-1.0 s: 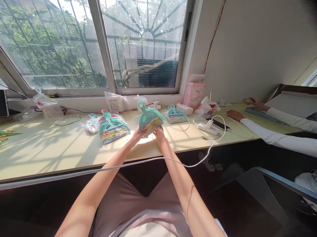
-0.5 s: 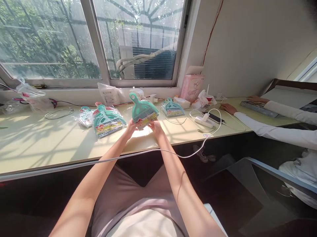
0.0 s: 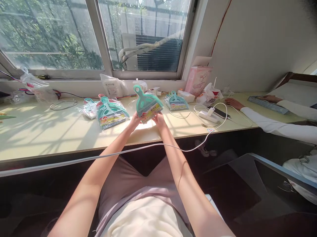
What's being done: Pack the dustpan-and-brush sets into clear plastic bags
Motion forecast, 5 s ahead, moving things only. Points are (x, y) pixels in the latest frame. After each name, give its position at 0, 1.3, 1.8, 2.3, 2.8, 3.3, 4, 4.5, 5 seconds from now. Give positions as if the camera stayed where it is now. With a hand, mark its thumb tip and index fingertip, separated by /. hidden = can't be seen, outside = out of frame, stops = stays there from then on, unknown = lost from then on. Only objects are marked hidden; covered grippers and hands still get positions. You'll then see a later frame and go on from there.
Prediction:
bagged teal dustpan-and-brush set: (148, 106) (147, 111) (150, 118) (150, 116) (152, 117) (154, 113) (147, 117) (121, 118) (113, 112)
right hand: (151, 110)/(153, 106) (159, 115)/(157, 116) (159, 117)/(162, 119) (159, 114)/(160, 114) (160, 119)/(162, 116) (162, 119)/(165, 113) (154, 121)/(158, 116) (132, 120)/(132, 114) (126, 114)/(124, 110)

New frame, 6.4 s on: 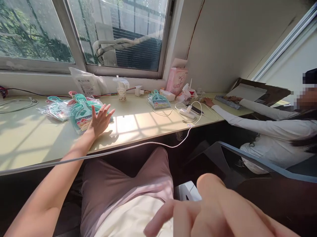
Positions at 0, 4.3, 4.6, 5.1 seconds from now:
left hand: (110, 118)/(114, 111) (111, 120)/(115, 122) (113, 123)/(117, 123) (134, 122)/(137, 122)

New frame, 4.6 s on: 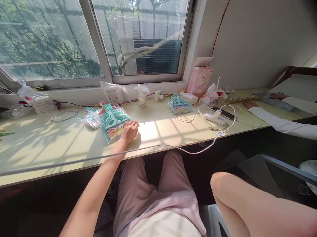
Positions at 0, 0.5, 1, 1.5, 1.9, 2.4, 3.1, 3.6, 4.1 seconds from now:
teal dustpan: (180, 105) (180, 105) (180, 105) (180, 106) (183, 98) (159, 101) (149, 113) (147, 115) (148, 116)
small teal hand brush: hidden (179, 105) (179, 105) (180, 106) (183, 98) (159, 101) (149, 112) (147, 114) (148, 115)
teal brush set with yellow label: hidden hidden hidden hidden hidden (173, 110) (173, 110) (164, 118) (183, 111)
left hand: (135, 129)/(139, 129) (154, 128)/(157, 128) (152, 123)/(155, 125) (153, 123)/(155, 126) (151, 121)/(153, 124) (152, 115)/(151, 113) (141, 115)/(139, 112) (141, 117)/(133, 114) (141, 115)/(136, 111)

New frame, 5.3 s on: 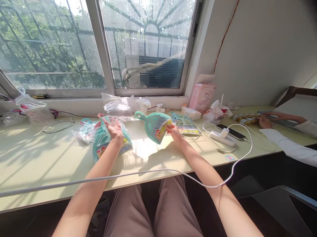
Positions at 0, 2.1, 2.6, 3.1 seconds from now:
teal dustpan: (157, 126) (155, 142) (151, 137) (153, 138)
small teal hand brush: (158, 126) (185, 144) (187, 156) (152, 135)
right hand: (164, 126)/(165, 126) (180, 145)/(181, 148) (182, 146)/(184, 145) (157, 124)/(159, 126)

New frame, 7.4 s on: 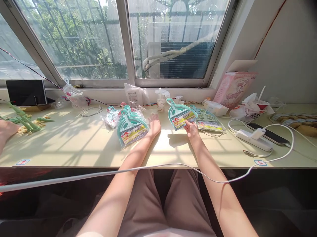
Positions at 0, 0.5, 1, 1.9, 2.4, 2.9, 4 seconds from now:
teal dustpan: (181, 116) (179, 118) (183, 115) (176, 126) (173, 123) (177, 115) (178, 110)
small teal hand brush: (181, 116) (179, 118) (183, 115) (176, 126) (173, 123) (177, 115) (178, 111)
clear plastic bag: (148, 115) (150, 117) (153, 119) (153, 116) (151, 112) (158, 106) (174, 106)
right hand: (183, 120)/(187, 119) (182, 119)/(187, 120) (186, 120)/(189, 118) (183, 124)/(186, 121) (178, 124)/(181, 120) (177, 118)/(182, 117) (180, 117)/(184, 114)

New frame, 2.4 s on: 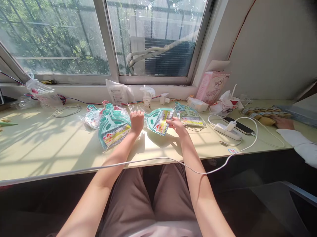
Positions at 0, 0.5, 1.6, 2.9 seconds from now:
teal dustpan: (158, 121) (162, 113) (163, 108) (164, 108)
small teal hand brush: (158, 121) (162, 113) (163, 109) (164, 109)
clear plastic bag: (136, 111) (143, 104) (158, 104) (162, 106)
left hand: (141, 115)/(145, 116) (150, 113)/(154, 113) (163, 116)/(161, 114) (162, 118)/(163, 116)
right hand: (164, 121)/(166, 118) (162, 116)/(167, 115) (165, 115)/(168, 112) (165, 114)/(168, 112)

